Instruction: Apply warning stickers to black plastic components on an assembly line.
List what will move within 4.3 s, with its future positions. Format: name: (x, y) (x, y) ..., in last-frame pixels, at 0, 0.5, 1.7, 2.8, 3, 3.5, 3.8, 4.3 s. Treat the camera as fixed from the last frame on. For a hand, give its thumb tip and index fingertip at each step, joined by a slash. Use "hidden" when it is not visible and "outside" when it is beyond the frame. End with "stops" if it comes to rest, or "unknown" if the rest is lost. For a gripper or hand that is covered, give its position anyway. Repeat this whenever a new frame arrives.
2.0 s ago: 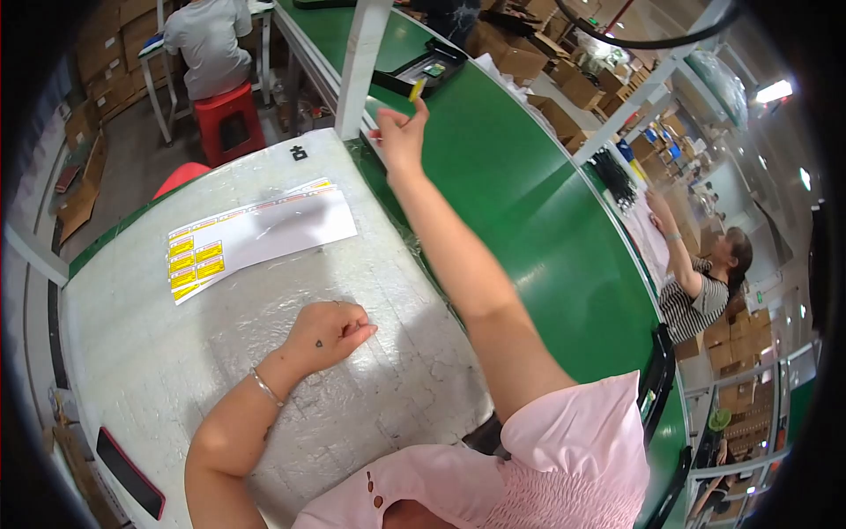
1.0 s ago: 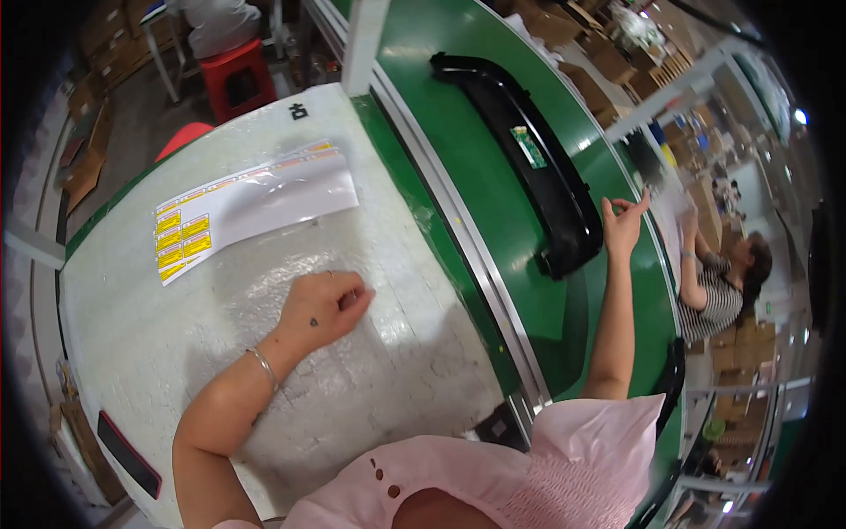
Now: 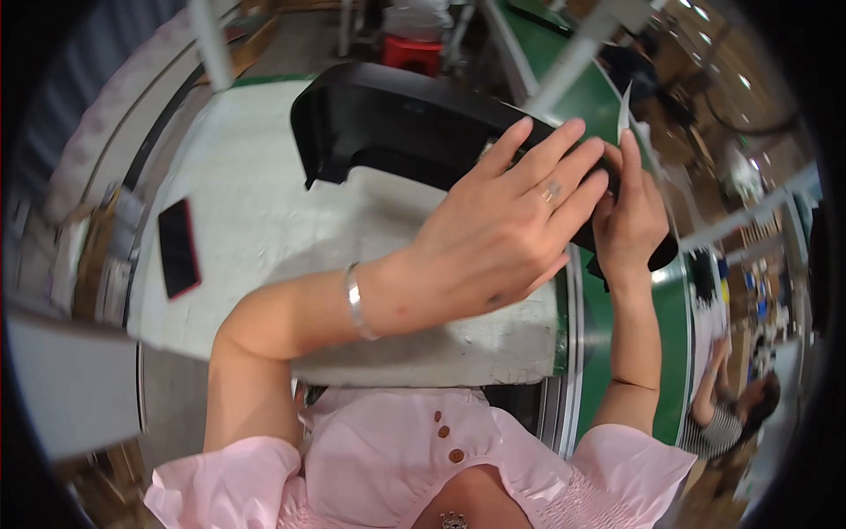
black plastic housing with circuit board: (443, 132) (389, 177) (393, 183) (387, 185) stops
yellow warning sticker: (624, 111) (569, 143) (382, 121) (381, 165) (381, 170) stops
left hand: (550, 253)/(589, 185) (300, 131)/(273, 89) (352, 120)/(349, 116) (354, 155)/(335, 155) (354, 159)/(332, 161) unknown
right hand: (621, 185)/(623, 130) (564, 188)/(565, 152) (468, 89)/(454, 76) (411, 151)/(427, 161) (415, 156)/(428, 169) stops

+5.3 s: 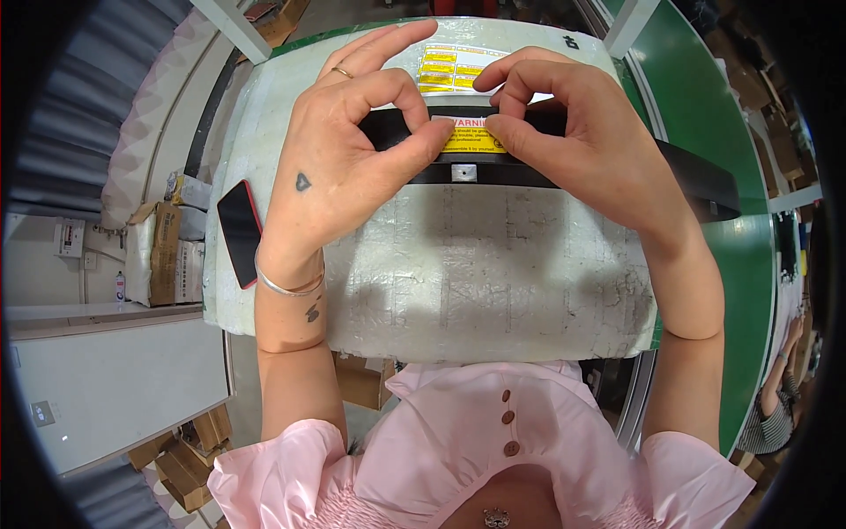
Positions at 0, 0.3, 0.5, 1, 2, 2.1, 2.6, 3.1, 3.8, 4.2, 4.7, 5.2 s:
black plastic housing with circuit board: (481, 163) (483, 159) (469, 161) (490, 123) (743, 309) (743, 310) (765, 301) (765, 301) (765, 301) (765, 301) hidden hidden
yellow warning sticker: (469, 135) (464, 120) (495, 124) (472, 99) hidden hidden hidden hidden hidden hidden hidden hidden
yellow warning sticker: hidden hidden hidden hidden hidden hidden hidden hidden (480, 51) outside (603, 17) (594, 20)
mostly empty white sticker sheet: (469, 75) (469, 75) (469, 75) (469, 75) (520, 84) (522, 87) (524, 63) (593, 52) (557, 16) (496, 75) (494, 73) (485, 61)
left hand: (439, 131)/(411, 130) (416, 121)/(403, 103) (437, 151)/(461, 123) (425, 115)/(439, 97) (472, 99)/(470, 78) (469, 90)/(470, 59) (468, 79)/(461, 55) (475, 65)/(474, 46) (440, 57)/(437, 34) (419, 72)/(420, 59) (430, 58)/(433, 40) (413, 45)/(413, 24)
right hand: (507, 115)/(513, 116) (511, 96)/(515, 91) (497, 136)/(477, 97) (528, 134)/(518, 95) (760, 315)/(763, 316) (763, 315)/(766, 313) (633, 116)/(632, 95) (495, 56)/(493, 47) (510, 62)/(510, 49) (557, 26)/outside (567, 56)/(606, 34) (563, 32)/(600, 33)

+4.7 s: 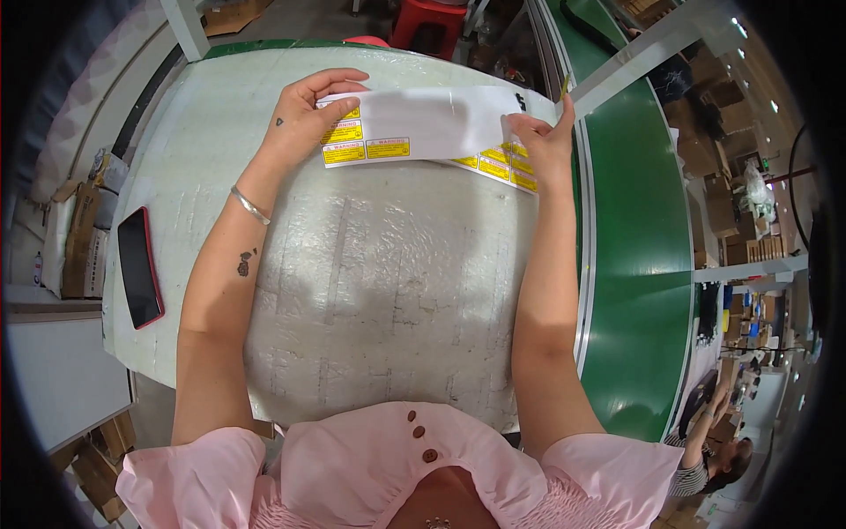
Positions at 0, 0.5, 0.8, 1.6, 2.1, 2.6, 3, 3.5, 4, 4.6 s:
yellow warning sticker: (566, 82) (555, 84) (548, 79) (518, 79) (532, 84) (558, 111) (555, 108) (573, 76) (542, 77) (524, 94)
mostly empty white sticker sheet: (423, 124) (414, 112) (380, 87) (430, 142) (430, 144) (435, 148) (437, 146) (437, 128) (428, 141) (433, 134)
stack of full yellow warning sticker sheets: (476, 161) (476, 161) (476, 161) (476, 161) (476, 161) (446, 118) (451, 115) (454, 86) (444, 114) (442, 108)
left hand: (355, 99)/(365, 78) (337, 85)/(347, 56) (292, 69)/(311, 31) (320, 68)/(311, 46) (342, 103)/(332, 62) (352, 122)/(336, 81) (346, 109)/(333, 82) (350, 101)/(343, 78) (349, 121)/(352, 97) (354, 130)/(347, 120)
right hand: (510, 117)/(562, 99) (515, 93)/(556, 97) (511, 88)/(547, 91) (500, 129)/(523, 94) (513, 113)/(538, 97) (522, 174)/(566, 123) (522, 171)/(556, 114) (531, 144)/(570, 89) (542, 125)/(547, 93) (528, 160)/(536, 106)

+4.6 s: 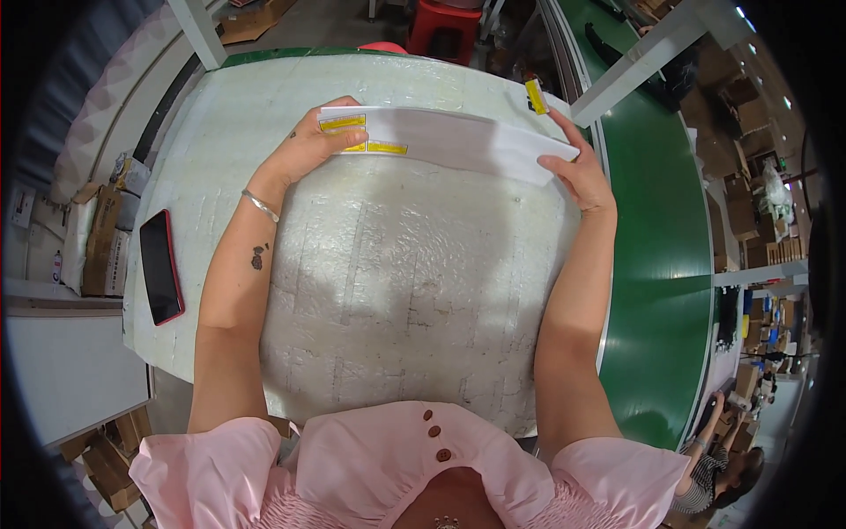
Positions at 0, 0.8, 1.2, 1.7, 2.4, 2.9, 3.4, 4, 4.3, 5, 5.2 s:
yellow warning sticker: (535, 97) (519, 98) (534, 94) (549, 94) (521, 60) (542, 81) (560, 101) (462, 79) (459, 71) (466, 82) (468, 58)
mostly empty white sticker sheet: (447, 139) (443, 127) (445, 126) (444, 140) (442, 140) (445, 140) (434, 138) (423, 130) (424, 123) (433, 128) (419, 130)
stack of full yellow warning sticker sheets: (447, 112) (443, 107) (444, 156) (444, 168) (440, 167) (441, 167) (434, 167) (420, 162) (421, 154) (430, 158) (422, 158)
left hand: (369, 136)/(361, 127) (370, 132)/(359, 124) (372, 135)/(365, 119) (382, 142)/(370, 120) (358, 125)/(369, 118) (358, 128)/(370, 122) (355, 122)/(362, 120) (356, 111)/(364, 105) (352, 105)/(362, 98) (358, 107)/(364, 105) (349, 112)/(355, 109)
right hand: (541, 162)/(549, 108) (525, 149)/(529, 110) (526, 140)/(543, 106) (519, 150)/(551, 101) (476, 111)/(522, 73) unknown

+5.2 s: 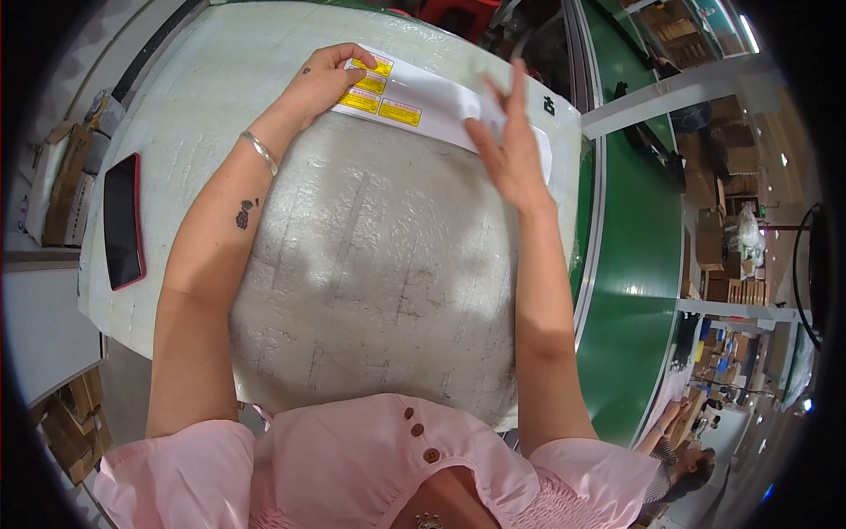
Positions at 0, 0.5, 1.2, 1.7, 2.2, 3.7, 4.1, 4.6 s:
black plastic housing with circuit board: (648, 140) (648, 140) (661, 169) (635, 287) (652, 309) (448, 171) stops
yellow warning sticker: (517, 49) (579, 77) (666, 152) (663, 344) (694, 336) (545, 127) (476, 87) (462, 56)
mostly empty white sticker sheet: (443, 107) (449, 114) (461, 113) stops
left hand: (366, 71)/(373, 70) (353, 76)/(362, 72) (327, 48)/(317, 43) (318, 40)/(317, 37) (367, 64)/(368, 60) (407, 58)/(401, 51) (408, 55)/(413, 42) (421, 68)/(412, 55)
right hand: (455, 125)/(524, 62) (537, 116)/(583, 98) (639, 150)/(662, 156) (634, 336)/(660, 348) (659, 362)/(694, 339) (611, 198)/(578, 150) (544, 127)/(508, 97) (528, 114)/(500, 73)

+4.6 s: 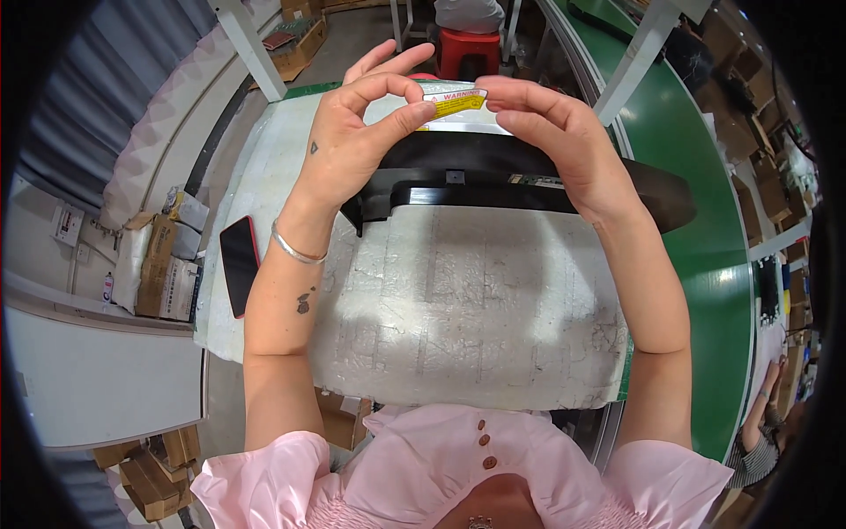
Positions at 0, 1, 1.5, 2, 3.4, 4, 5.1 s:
black plastic housing with circuit board: (473, 169) (473, 169) (471, 180) (470, 183) (471, 182) (467, 163) (727, 349)
yellow warning sticker: (453, 102) (456, 126) (458, 149) (459, 153) (458, 152) (455, 134) hidden
left hand: (435, 116)/(429, 110) (438, 122)/(426, 122) (433, 147)/(420, 148) (437, 152)/(421, 150) (432, 148)/(418, 151) (419, 147)/(436, 132) (422, 152)/(420, 146)
right hand: (499, 118)/(480, 102) (478, 116)/(492, 130) (484, 138)/(492, 144) (482, 138)/(490, 142) (482, 141)/(493, 140) (484, 155)/(479, 129) (747, 320)/(751, 318)

